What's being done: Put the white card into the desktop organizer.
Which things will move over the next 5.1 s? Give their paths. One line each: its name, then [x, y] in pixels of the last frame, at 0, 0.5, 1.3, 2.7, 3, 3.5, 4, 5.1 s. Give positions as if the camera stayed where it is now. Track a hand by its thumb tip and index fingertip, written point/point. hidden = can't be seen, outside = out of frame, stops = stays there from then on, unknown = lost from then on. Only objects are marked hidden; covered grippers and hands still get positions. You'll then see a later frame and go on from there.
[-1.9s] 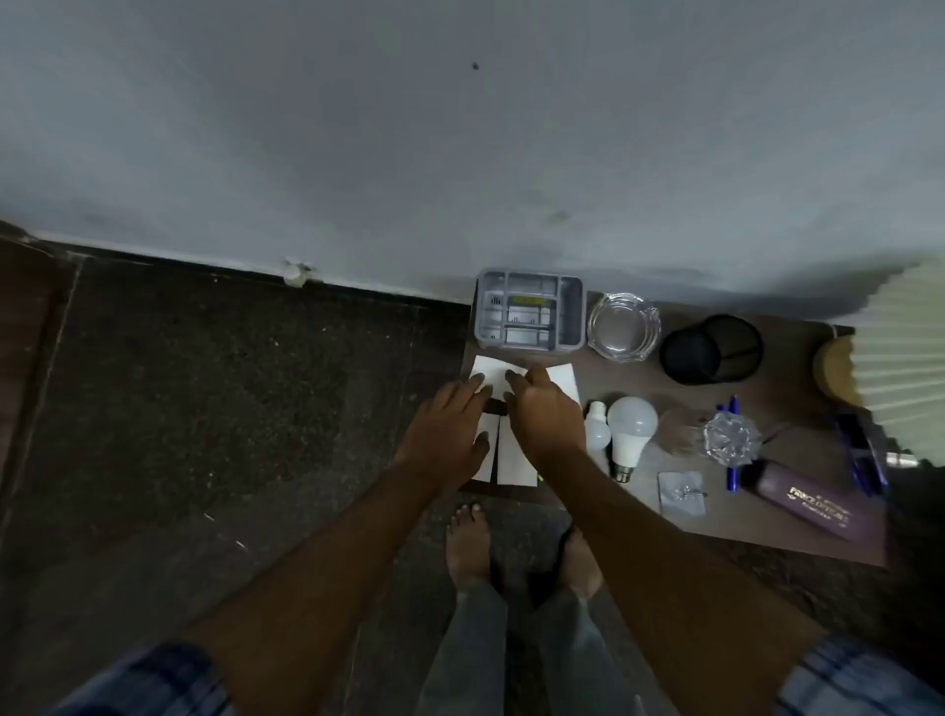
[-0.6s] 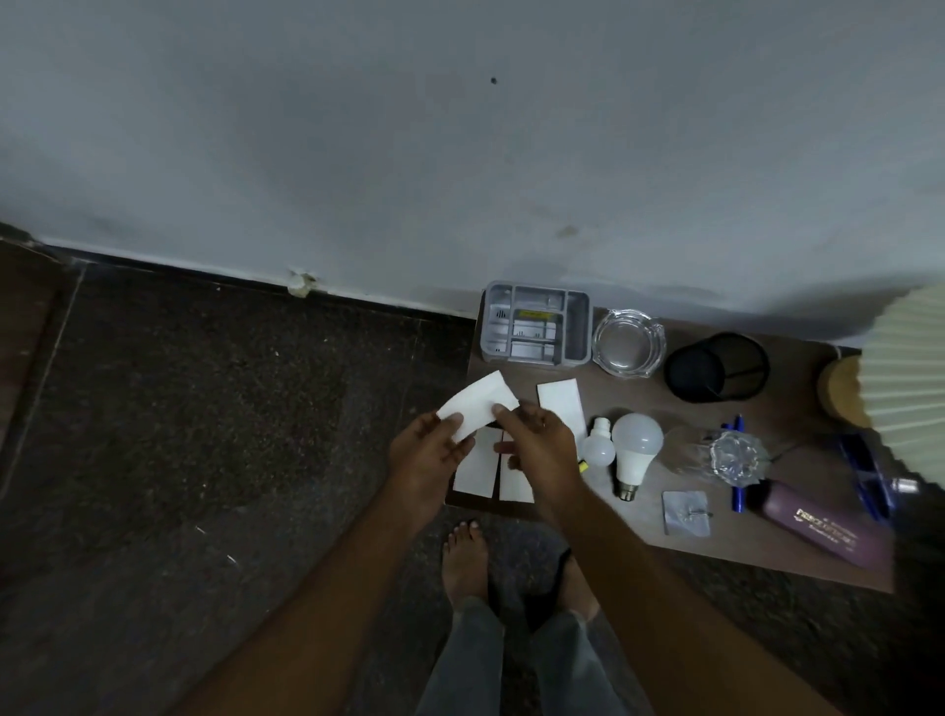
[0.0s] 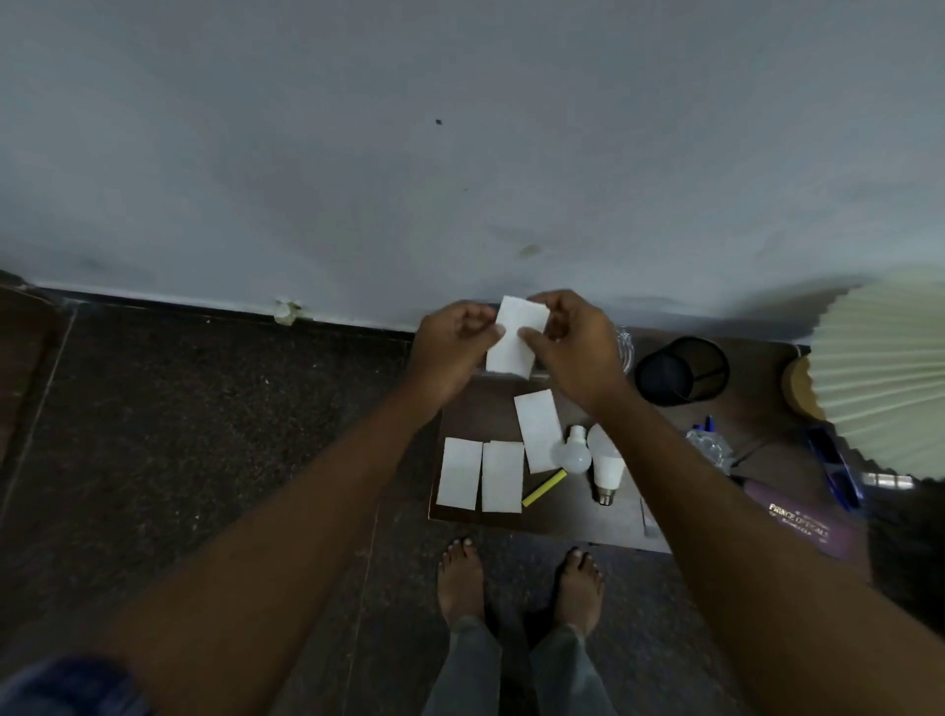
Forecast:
white card: [517, 337] [515, 285] [504, 308] stops
white card: [459, 472] [459, 472] [459, 472] [456, 469] [437, 455] [425, 426] [466, 332] [466, 334]
left hand: [495, 330]/[490, 321] [496, 285]/[491, 273] [485, 302]/[488, 284] [442, 455]/[433, 443] [437, 443]/[428, 436] [419, 426]/[419, 419] [443, 356]/[455, 330] [445, 346]/[442, 317]
right hand: [526, 333]/[533, 308] [521, 280]/[528, 256] [511, 309]/[521, 276] [464, 483]/[468, 448] [447, 468]/[442, 431] [438, 438]/[434, 419] [483, 368]/[470, 336] [471, 354]/[470, 321]

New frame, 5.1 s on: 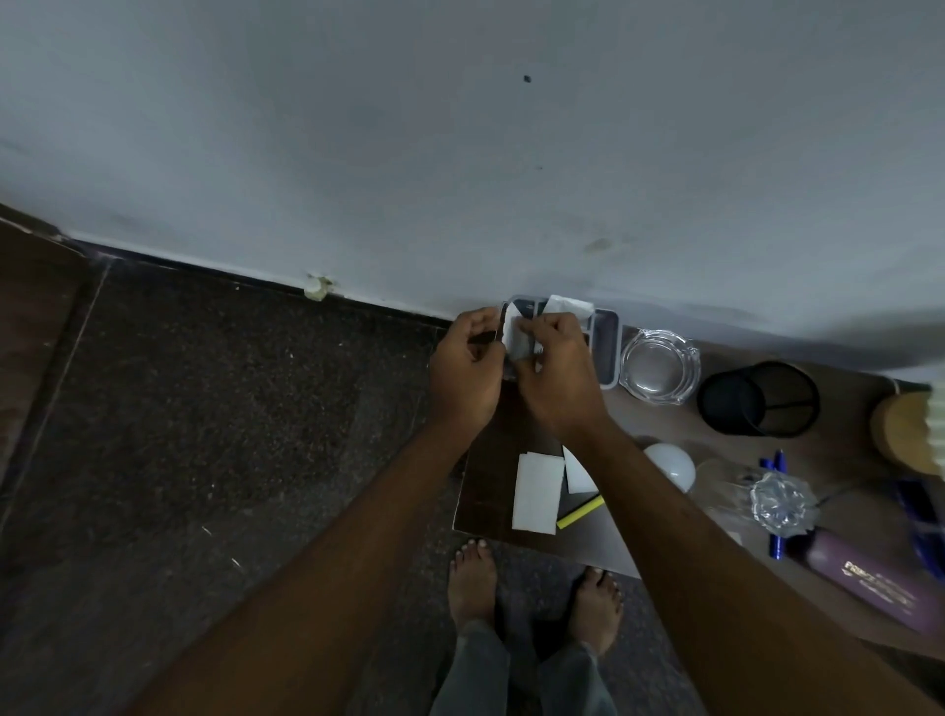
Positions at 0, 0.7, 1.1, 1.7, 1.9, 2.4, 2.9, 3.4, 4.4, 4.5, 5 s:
white card: [537, 493] [537, 493] [536, 492] [495, 473] [477, 465] [468, 456] [487, 453] [547, 417] [570, 322] [568, 325] [564, 341]
left hand: [492, 346]/[491, 313] [504, 456]/[510, 440] [515, 488]/[518, 466] [474, 464]/[467, 444] [470, 460]/[462, 450] [462, 441]/[458, 436] [482, 437]/[482, 428] [537, 395]/[546, 377] [544, 313]/[544, 301] [543, 313]/[546, 300] [537, 318]/[544, 301]
right hand: [519, 358]/[521, 319] [534, 433]/[537, 417] [549, 501]/[547, 478] [505, 484]/[504, 438] [488, 473]/[485, 430] [491, 447]/[503, 422] [489, 439]/[499, 419] [558, 406]/[573, 408] [588, 311]/[592, 314] [584, 316]/[590, 317] [580, 329]/[586, 314]

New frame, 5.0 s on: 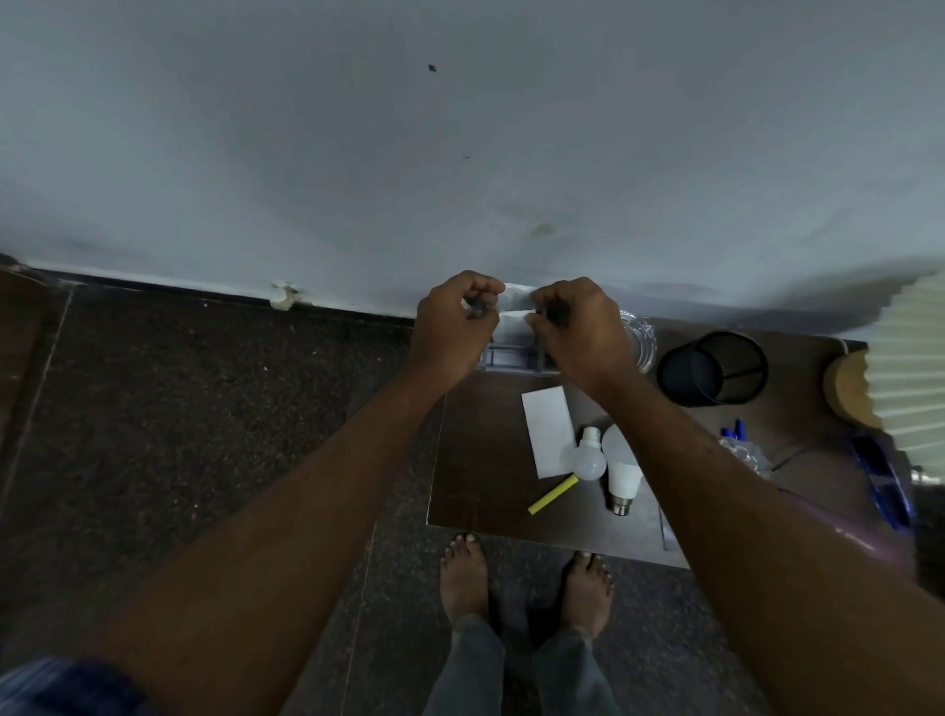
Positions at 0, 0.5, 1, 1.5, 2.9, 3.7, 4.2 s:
white card: [549, 431] [549, 431] [541, 421] [514, 427] [462, 422] [581, 306] [582, 300]
left hand: [487, 307]/[493, 290] [500, 377]/[505, 364] [531, 444]/[530, 420] [492, 434]/[487, 411] [456, 424]/[459, 422] [544, 338]/[562, 286] [548, 328]/[569, 279]
right hand: [531, 315]/[536, 300] [545, 364]/[546, 356] [559, 452]/[552, 427] [534, 451]/[525, 420] [484, 437]/[465, 417] [602, 340]/[582, 294] [584, 352]/[570, 294]

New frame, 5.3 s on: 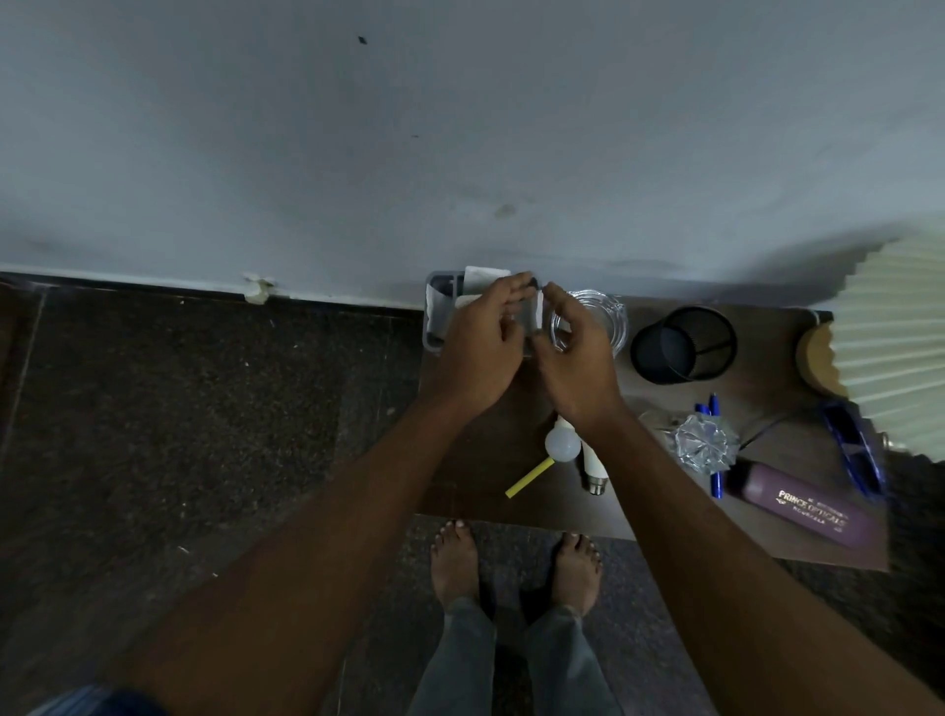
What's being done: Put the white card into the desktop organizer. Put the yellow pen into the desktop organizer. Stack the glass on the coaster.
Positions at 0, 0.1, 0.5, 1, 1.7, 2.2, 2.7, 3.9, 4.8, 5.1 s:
yellow pen: [530, 477] [530, 477] [530, 477] [530, 483] [523, 488] [495, 394] [484, 328] [491, 335] stops
left hand: [509, 319]/[525, 275] [515, 319]/[525, 274] [512, 398]/[519, 374] [522, 497]/[519, 488] [504, 506]/[503, 501] [486, 423]/[484, 409] [475, 377]/[477, 356] [503, 405]/[510, 391] [647, 426]/[659, 416] [690, 429]/[686, 401]
right hand: [539, 333]/[538, 285] [538, 329]/[547, 280] [545, 366]/[541, 343] [531, 479]/[538, 481] [528, 472]/[532, 483] [499, 379]/[505, 376] [494, 323]/[500, 310] [513, 365]/[516, 355] [725, 403]/[711, 390] [775, 424]/[761, 409]

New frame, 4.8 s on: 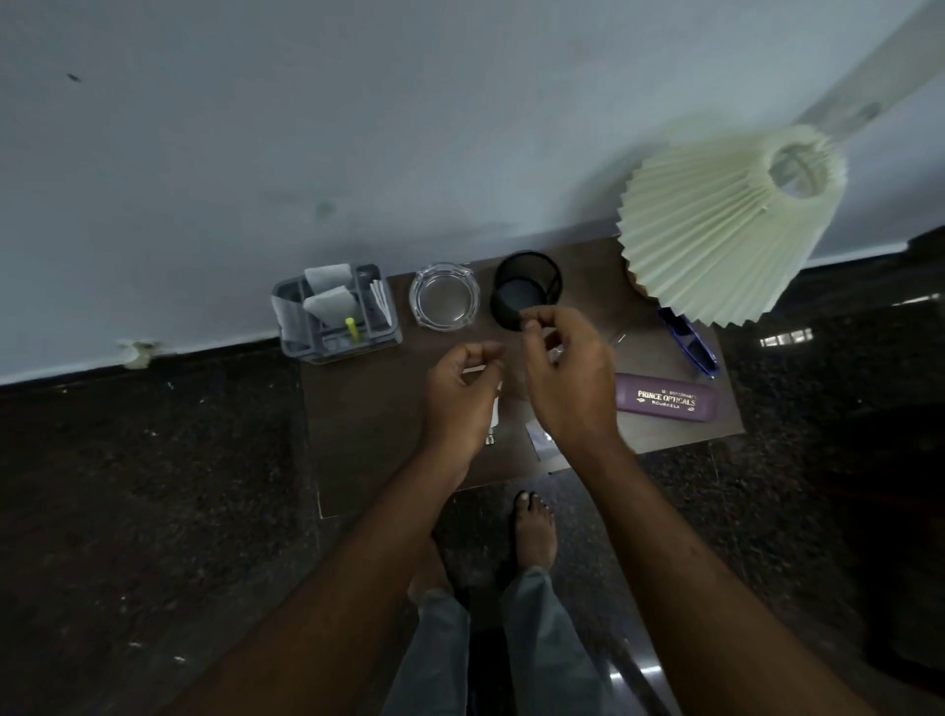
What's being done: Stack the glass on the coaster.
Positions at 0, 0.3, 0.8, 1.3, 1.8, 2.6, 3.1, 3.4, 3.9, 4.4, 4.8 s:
clear drinking glass: [548, 369] [548, 369] [550, 371] [551, 381] [535, 382] [459, 330] [441, 274] stops
left hand: [495, 366]/[502, 353] [533, 357]/[527, 335] [545, 349]/[543, 339] [543, 348]/[554, 345] [538, 348]/[532, 363] [457, 367]/[442, 313] [430, 304]/[417, 258] [441, 303]/[420, 261] [440, 303]/[420, 256] [436, 307]/[417, 250] [434, 297]/[410, 250]
right hand: [536, 324]/[527, 316] [588, 331]/[579, 322] [566, 329]/[548, 356] [563, 322]/[549, 361] [546, 358]/[545, 345] [454, 355]/[474, 295] [431, 308]/[462, 248] [428, 303]/[460, 245] [431, 300]/[465, 240] [427, 304]/[459, 242] [434, 310]/[467, 243]

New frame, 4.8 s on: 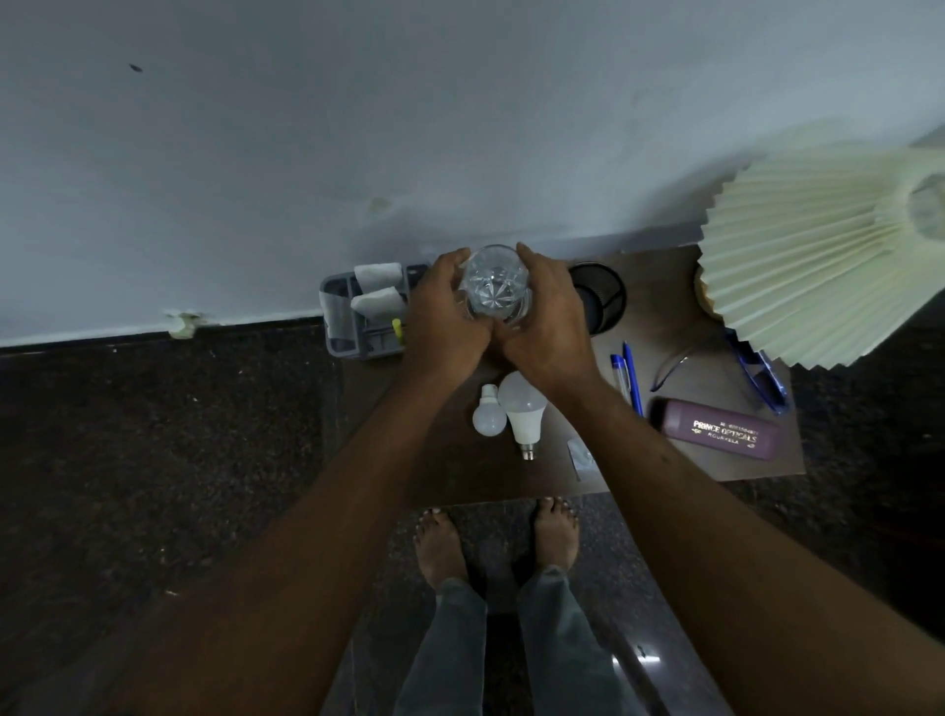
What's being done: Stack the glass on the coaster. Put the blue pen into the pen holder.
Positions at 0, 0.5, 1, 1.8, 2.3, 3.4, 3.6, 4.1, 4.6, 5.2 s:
blue pen: [632, 379] [632, 379] [632, 379] [639, 374] [636, 371] [635, 429] [628, 427] [645, 438] [629, 375] [629, 263]
clear pen with blue cap: [620, 379] [620, 379] [620, 379] [622, 369] [620, 367] [589, 380] [594, 387] [630, 406] [623, 347] [633, 258]
left hand: [488, 309]/[466, 256] [534, 340]/[523, 314] [626, 412]/[630, 403] [624, 377]/[613, 383] [621, 379]/[620, 372] [595, 387]/[571, 359] [602, 395]/[577, 362] [629, 420]/[624, 397] [613, 354]/[607, 326] [622, 261]/[630, 226]
right hand: [486, 322]/[527, 252] [559, 326]/[578, 289] [639, 396]/[648, 384] [645, 398]/[647, 397] [643, 392]/[641, 394] [648, 436]/[639, 445] [642, 433]/[634, 442] [637, 365]/[605, 436] [634, 328]/[607, 364] [635, 262]/[639, 242]

